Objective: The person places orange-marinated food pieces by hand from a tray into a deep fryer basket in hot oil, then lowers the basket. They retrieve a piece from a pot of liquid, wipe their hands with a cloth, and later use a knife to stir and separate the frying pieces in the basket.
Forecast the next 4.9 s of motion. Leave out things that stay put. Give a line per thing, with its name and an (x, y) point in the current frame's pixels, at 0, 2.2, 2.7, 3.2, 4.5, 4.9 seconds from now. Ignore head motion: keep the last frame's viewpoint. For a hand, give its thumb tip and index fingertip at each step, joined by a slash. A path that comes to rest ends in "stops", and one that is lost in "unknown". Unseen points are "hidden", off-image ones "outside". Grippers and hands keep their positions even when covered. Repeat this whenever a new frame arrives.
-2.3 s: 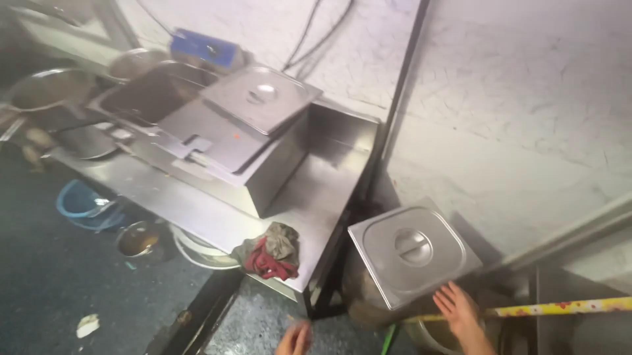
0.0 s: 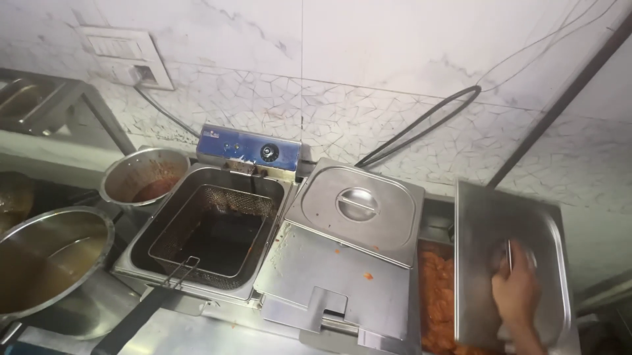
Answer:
steel tray lid with handle: (513, 264) (353, 197) stops
handful of orange marinated pieces: hidden (440, 307) (472, 307) (470, 248) (198, 207) (226, 221)
right hand: (496, 258)/(506, 238) (436, 314)/(434, 298) (476, 303)/(477, 292) (465, 251)/(472, 234) (195, 212)/(195, 198) (202, 218)/(231, 204)

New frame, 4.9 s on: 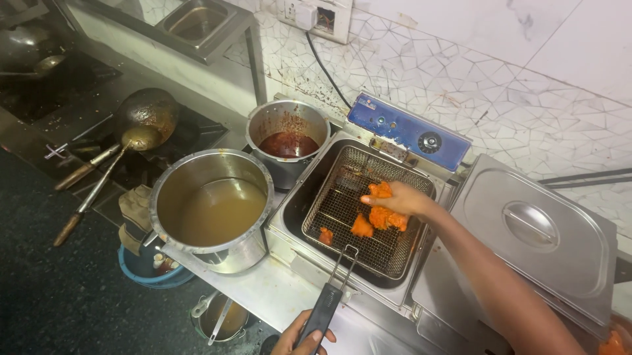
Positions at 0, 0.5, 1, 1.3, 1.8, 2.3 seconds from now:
handful of orange marinated pieces: (383, 209) (362, 179) (378, 194) (378, 183) (382, 176) (413, 177)
right hand: (365, 201)/(386, 191) (354, 186)/(353, 176) (365, 193)/(364, 183) (368, 183)/(366, 175) (374, 182)/(371, 174) (401, 185)/(404, 172)

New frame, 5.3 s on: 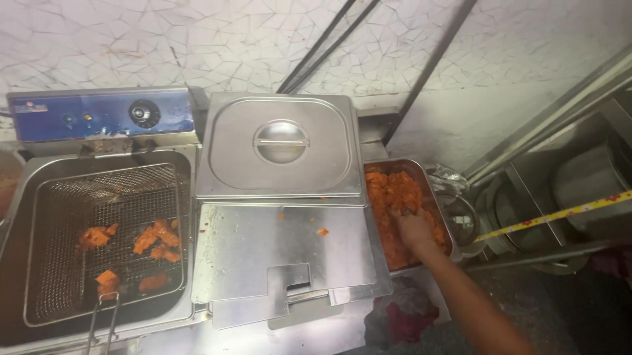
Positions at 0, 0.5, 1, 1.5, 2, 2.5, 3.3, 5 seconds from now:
wire fryer basket with black handle: hidden hidden (126, 236) (98, 247) (100, 247) (108, 241) (102, 246) hidden
handful of orange marinated pieces: (405, 207) (421, 213) (253, 189) (48, 226) (65, 186) (48, 167) (113, 169) hidden
right hand: (403, 221)/(385, 204) (412, 219)/(416, 204) (243, 191)/(246, 169) (49, 240)/(29, 218) (63, 202)/(57, 178) (41, 177)/(39, 157) (107, 181)/(116, 163) (382, 227)/(382, 215)

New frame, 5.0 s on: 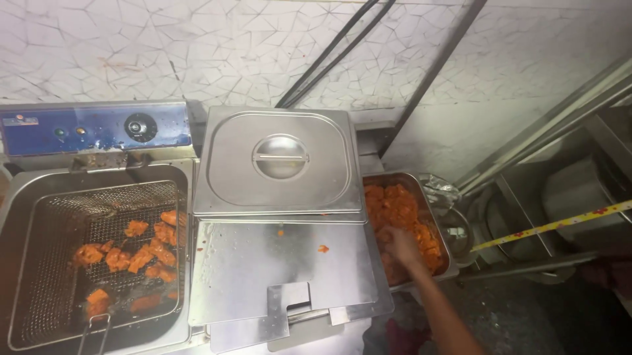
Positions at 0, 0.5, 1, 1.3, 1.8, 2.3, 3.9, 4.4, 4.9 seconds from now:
wire fryer basket with black handle: hidden hidden hidden (90, 277) (85, 286) (76, 287) hidden hidden (112, 262)
handful of orange marinated pieces: (387, 240) (397, 250) (267, 232) (60, 257) (33, 252) (64, 270) hidden hidden hidden
handful of orange marinated pieces: hidden hidden hidden hidden hidden hidden (400, 238) (404, 223) (363, 194)
right hand: (384, 245)/(383, 232) (396, 256)/(391, 240) (263, 231)/(259, 206) (52, 275)/(55, 244) (36, 272)/(19, 258) (59, 291)/(51, 266) (390, 243)/(392, 242) (395, 236)/(388, 223) (353, 198)/(360, 187)

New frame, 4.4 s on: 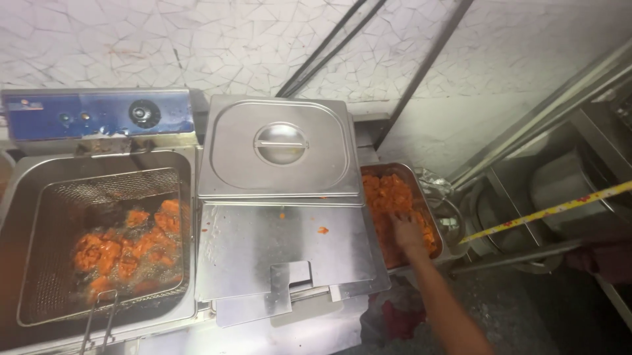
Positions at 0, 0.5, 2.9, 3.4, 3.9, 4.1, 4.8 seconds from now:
wire fryer basket with black handle: hidden (121, 245) (97, 258) (110, 246) (94, 250) (83, 257) (117, 246)
handful of orange marinated pieces: (401, 214) (366, 180) hidden hidden hidden hidden hidden
handful of orange marinated pieces: hidden hidden hidden hidden (363, 157) (127, 219) (95, 216)
right hand: (393, 227)/(386, 215) (357, 184)/(363, 174) unknown

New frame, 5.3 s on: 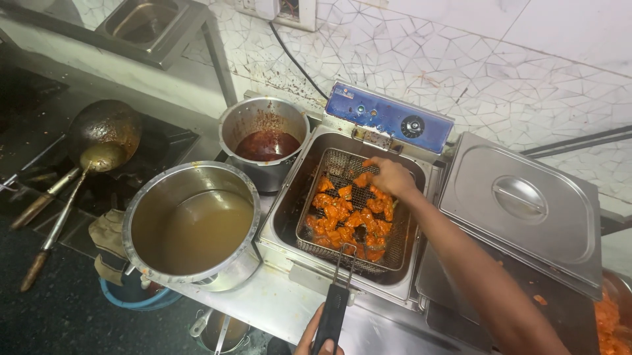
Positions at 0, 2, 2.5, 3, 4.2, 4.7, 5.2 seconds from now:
handful of orange marinated pieces: hidden hidden (620, 352) outside (357, 161) (340, 171) (327, 190)
right hand: (362, 178)/(364, 169) outside/(605, 340) outside/(612, 345) outside (357, 166)/(353, 149) (332, 177)/(333, 167) (326, 197)/(332, 172)

